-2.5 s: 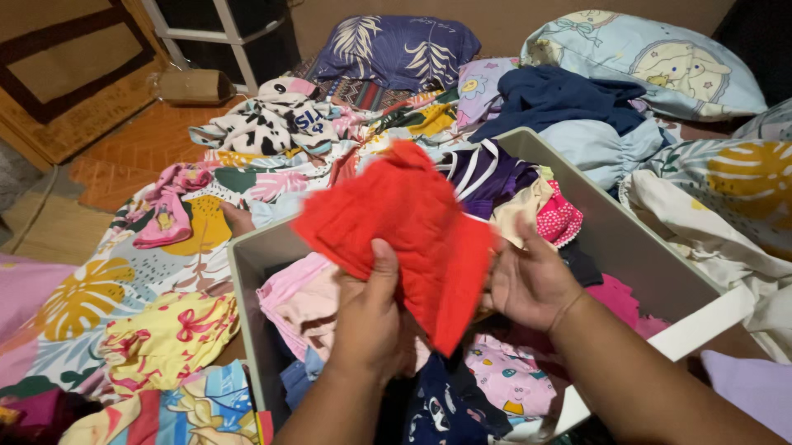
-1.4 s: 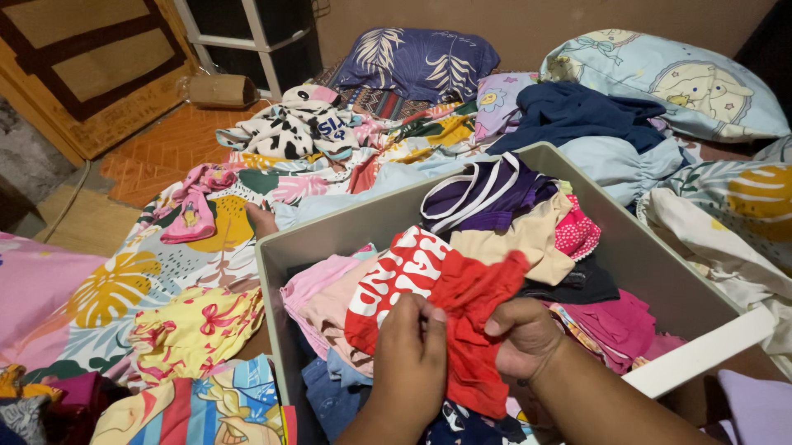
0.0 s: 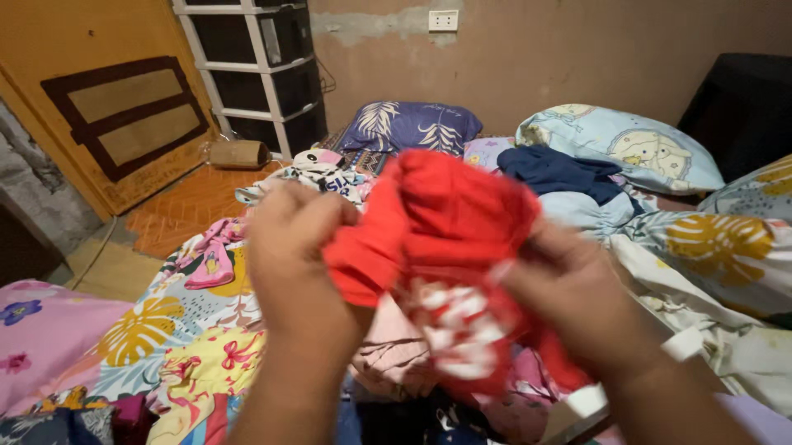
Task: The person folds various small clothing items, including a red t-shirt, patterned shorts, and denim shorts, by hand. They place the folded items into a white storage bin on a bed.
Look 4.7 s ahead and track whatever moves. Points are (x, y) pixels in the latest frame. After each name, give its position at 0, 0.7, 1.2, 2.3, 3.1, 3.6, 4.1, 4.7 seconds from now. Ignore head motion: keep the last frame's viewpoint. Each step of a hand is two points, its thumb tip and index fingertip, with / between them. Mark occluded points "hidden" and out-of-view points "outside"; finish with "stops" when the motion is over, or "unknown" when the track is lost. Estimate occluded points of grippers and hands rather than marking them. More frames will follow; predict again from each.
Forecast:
red Happy Mind t-shirt: (445, 253) (486, 329) (454, 304) (415, 322) (386, 326) (388, 339) (398, 314) (400, 336)
left hand: (380, 227)/(349, 225) (376, 326)/(374, 307) (315, 284)/(334, 262) (373, 332)/(385, 308) (376, 364)/(385, 315) (371, 365)/(377, 312) (385, 354)/(381, 319) (372, 364)/(376, 308)
right hand: (499, 272)/(484, 224) (553, 280)/(535, 241) (571, 214)/(538, 198) (475, 287)/(459, 250) (390, 333)/(393, 306) (410, 289)/(407, 286) (214, 347)/(203, 327) (439, 289)/(429, 301)

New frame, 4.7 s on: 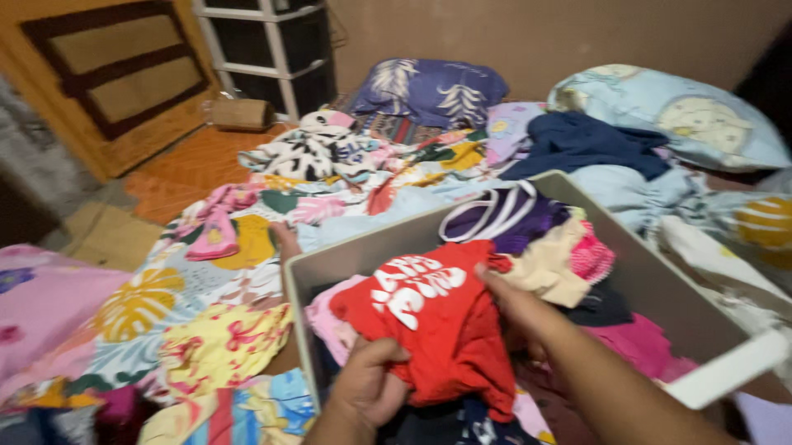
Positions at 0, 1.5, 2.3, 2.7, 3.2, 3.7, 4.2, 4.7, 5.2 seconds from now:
red Happy Mind t-shirt: (433, 321) (454, 351) (457, 380) (470, 359) (475, 361) (479, 365) (483, 398) (432, 321) (433, 319)
left hand: (405, 352)/(408, 291) (426, 433)/(432, 388) outside/(414, 407) (404, 352)/(424, 343) (375, 326)/(420, 327) (406, 376)/(436, 353) (419, 426)/(452, 393) (367, 303)/(369, 298) (369, 278)/(365, 263)
right hand: (476, 271)/(461, 282) (525, 360)/(519, 346) (508, 325)/(499, 305) (566, 275)/(535, 266) (581, 264)/(537, 271) (583, 267)/(547, 273) (546, 353)/(534, 360) (518, 271)/(502, 272) (504, 238)/(476, 250)

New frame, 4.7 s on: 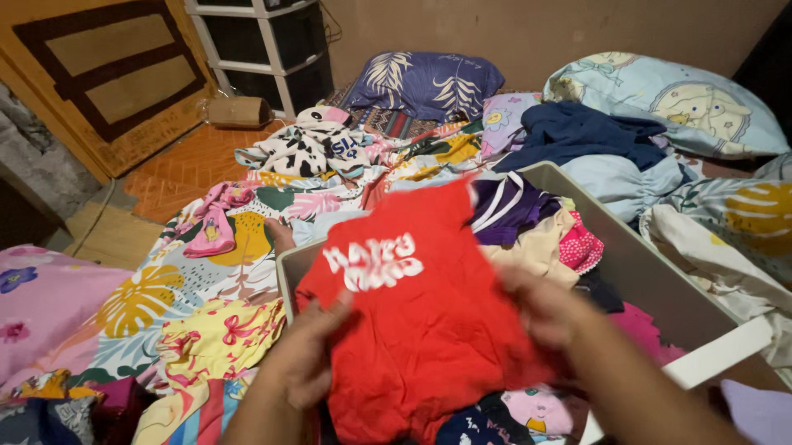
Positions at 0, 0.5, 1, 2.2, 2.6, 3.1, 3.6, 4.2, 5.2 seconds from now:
red Happy Mind t-shirt: (415, 309) (414, 307) (419, 215) (461, 262) (447, 247) (423, 205) (391, 329) stops
left hand: (347, 292)/(353, 288) (348, 268)/(346, 253) (279, 168)/(270, 143) (419, 154)/(383, 123) (417, 167)/(392, 159) (382, 185)/(375, 159) (337, 383)/(360, 350) (425, 341)/(404, 290) (425, 338)/(405, 288)
right hand: (501, 259)/(486, 261) (486, 226)/(460, 239) (523, 129)/(519, 100) (462, 141)/(439, 148) (473, 130)/(459, 154) (486, 148)/(468, 134) (450, 356)/(441, 344) (421, 353)/(416, 291) (420, 360)/(417, 289)

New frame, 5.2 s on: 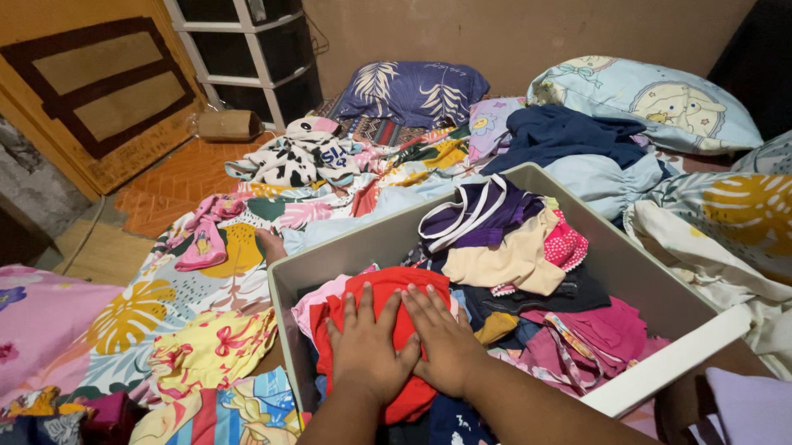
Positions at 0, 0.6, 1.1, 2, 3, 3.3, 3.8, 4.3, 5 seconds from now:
red Happy Mind t-shirt: (381, 336) (382, 336) (379, 333) outside (746, 411) stops
pink cartoon-print pants: (505, 357) (505, 357) (505, 357) (505, 357) (505, 357) (505, 357) (516, 381) (474, 316) (431, 277)
left hand: (415, 342)/(394, 292) (415, 340)/(392, 289) (395, 317)/(382, 285) (754, 299)/(787, 255) (492, 318)/(489, 307) (468, 398)/(474, 358) (488, 389)/(473, 310) (479, 336)/(449, 274) (329, 270)/(313, 254)
right hand: (411, 364)/(406, 293) (409, 371)/(403, 297) (422, 376)/(405, 348) (772, 272)/(777, 284) (498, 347)/(503, 334) (498, 386)/(486, 368) (493, 369)/(490, 358) (497, 301)/(468, 285) (518, 279)/(493, 281)

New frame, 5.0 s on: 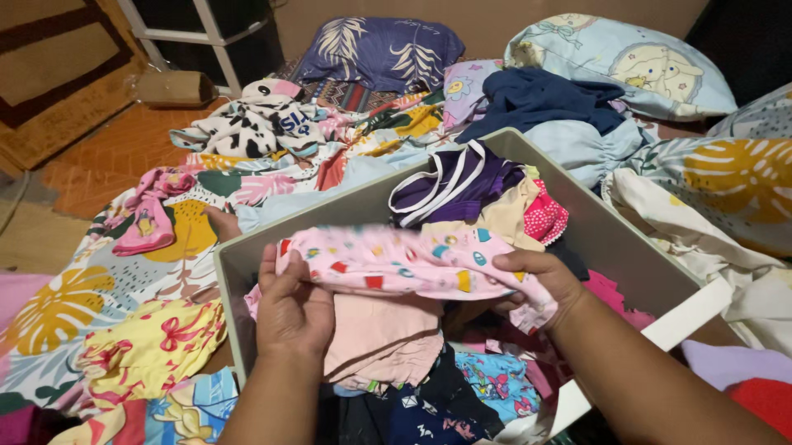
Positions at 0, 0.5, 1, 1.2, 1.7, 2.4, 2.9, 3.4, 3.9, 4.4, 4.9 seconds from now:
pink cartoon-print pants: (408, 262) (417, 262) (399, 315) (377, 310) (375, 312) (411, 309) (408, 340) (400, 330) (418, 327) (438, 331) (391, 319)
left hand: (294, 256)/(276, 238) (304, 251)/(310, 233) (317, 271)/(372, 247) (342, 290)/(366, 248) (324, 282)/(369, 251) (363, 276)/(416, 273) (396, 305)/(409, 277) (303, 273)/(390, 266) (365, 286)/(388, 270) (418, 359)/(453, 311) (359, 300)/(404, 276)
right hand: (502, 260)/(476, 262) (531, 229)/(485, 232) (461, 297)/(405, 250) (378, 390)/(345, 274) (436, 303)/(437, 282) (449, 304)/(446, 281) (445, 319)/(439, 302) (430, 316)/(420, 296) (457, 298)/(442, 266) (453, 283)/(469, 223) (479, 249)/(438, 284)

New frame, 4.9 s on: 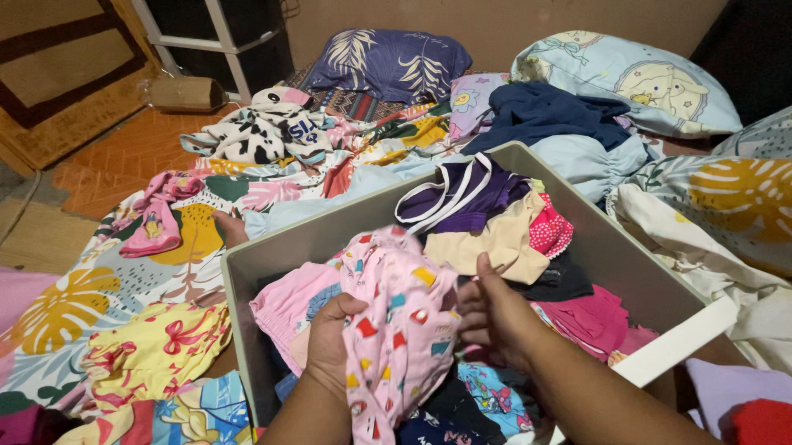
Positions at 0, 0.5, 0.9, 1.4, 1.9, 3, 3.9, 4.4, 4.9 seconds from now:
pink cartoon-print pants: (394, 328) (413, 335) (528, 257) hidden outside (763, 421) stops
light blue patterned shorts: (495, 396) (495, 396) (495, 396) (495, 396) (495, 396) (488, 397) (445, 283) (453, 301) (446, 288)
left hand: (362, 308)/(407, 285) (415, 319)/(413, 293) (463, 281)/(454, 250) outside outside (441, 368)/(457, 328) (462, 304)/(440, 289) (443, 292)/(446, 282) (374, 259)/(416, 255)
right hand: (481, 259)/(440, 293) (452, 282)/(441, 274) (562, 268)/(562, 215) outside outside (490, 398)/(485, 377) (496, 267)/(454, 284) (457, 300)/(454, 276) (533, 255)/(476, 247)

